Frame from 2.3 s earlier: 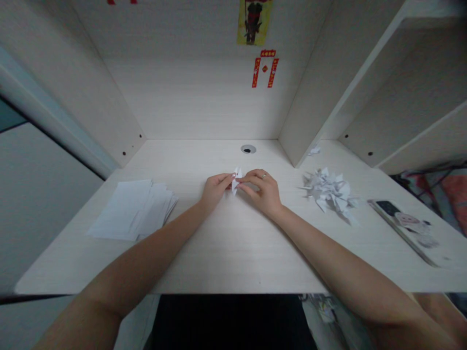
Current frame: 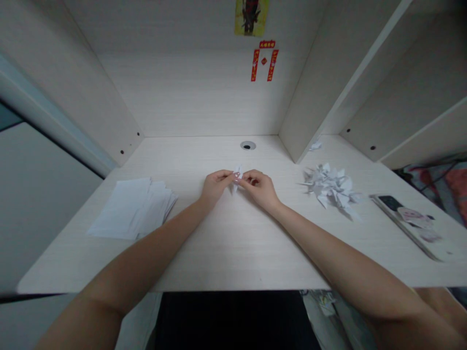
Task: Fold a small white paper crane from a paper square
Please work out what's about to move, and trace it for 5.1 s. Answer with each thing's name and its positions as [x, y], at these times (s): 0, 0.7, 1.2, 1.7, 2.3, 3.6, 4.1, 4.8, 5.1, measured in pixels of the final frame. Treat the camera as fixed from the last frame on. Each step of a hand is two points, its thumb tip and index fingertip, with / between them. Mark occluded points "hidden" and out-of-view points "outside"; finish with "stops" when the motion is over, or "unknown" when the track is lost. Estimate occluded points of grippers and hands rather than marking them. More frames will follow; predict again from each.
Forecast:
right hand: [236, 180]/[240, 182] [237, 181]/[240, 185] [236, 184]/[240, 184] [238, 182]/[238, 181] [238, 180]/[237, 182] [244, 176]/[246, 179] [242, 180]/[237, 175] stops

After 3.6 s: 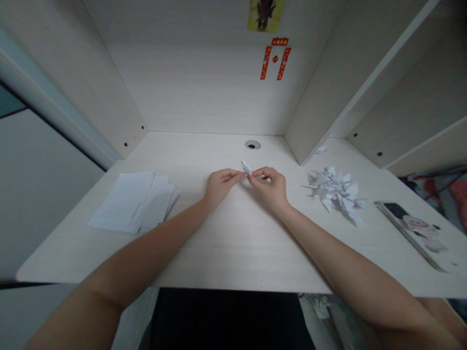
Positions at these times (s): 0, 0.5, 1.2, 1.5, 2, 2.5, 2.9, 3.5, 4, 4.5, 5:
right hand: [249, 175]/[250, 178] [246, 178]/[241, 173] [243, 180]/[243, 174] [244, 179]/[244, 176] [243, 179]/[242, 174] [244, 175]/[246, 177] [248, 173]/[246, 175] [245, 174]/[246, 175] [242, 177]/[244, 172] [244, 177]/[246, 168] [244, 176]/[246, 177]

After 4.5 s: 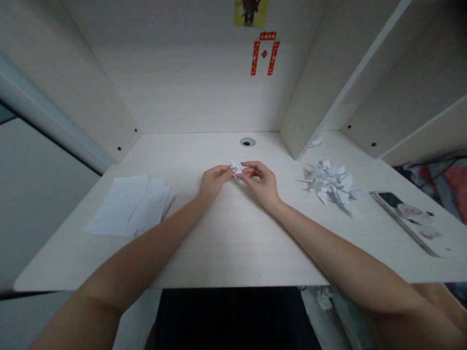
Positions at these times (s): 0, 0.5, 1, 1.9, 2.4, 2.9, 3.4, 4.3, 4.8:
right hand: [238, 175]/[241, 166] [239, 174]/[241, 175] [240, 174]/[242, 177] [238, 174]/[238, 177] [238, 175]/[237, 178] [237, 176]/[236, 179] [236, 176]/[238, 169] stops

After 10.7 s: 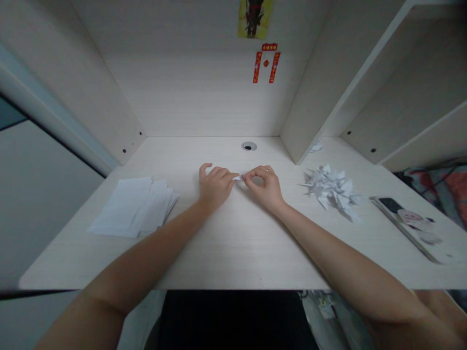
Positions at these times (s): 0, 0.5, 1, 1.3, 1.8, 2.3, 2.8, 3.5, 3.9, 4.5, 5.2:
right hand: [244, 176]/[246, 181] [241, 180]/[240, 176] [242, 180]/[241, 175] [242, 180]/[243, 179] [243, 179]/[244, 178] [242, 180]/[242, 177] [241, 179]/[243, 178] [243, 178]/[243, 176] [244, 177]/[243, 173] [243, 177]/[242, 176] [250, 169]/[245, 166]

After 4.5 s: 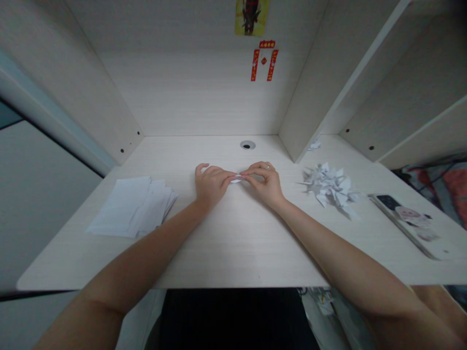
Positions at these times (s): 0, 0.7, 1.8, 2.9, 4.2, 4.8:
left hand: [234, 176]/[236, 177] [234, 173]/[234, 176] [242, 184]/[239, 186] [239, 177]/[234, 180] [237, 176]/[235, 174] [233, 176]/[235, 175]
right hand: [242, 176]/[241, 175] [248, 168]/[243, 164] [242, 171]/[241, 172] [248, 168]/[246, 167] [244, 171]/[243, 176] [244, 170]/[245, 175]

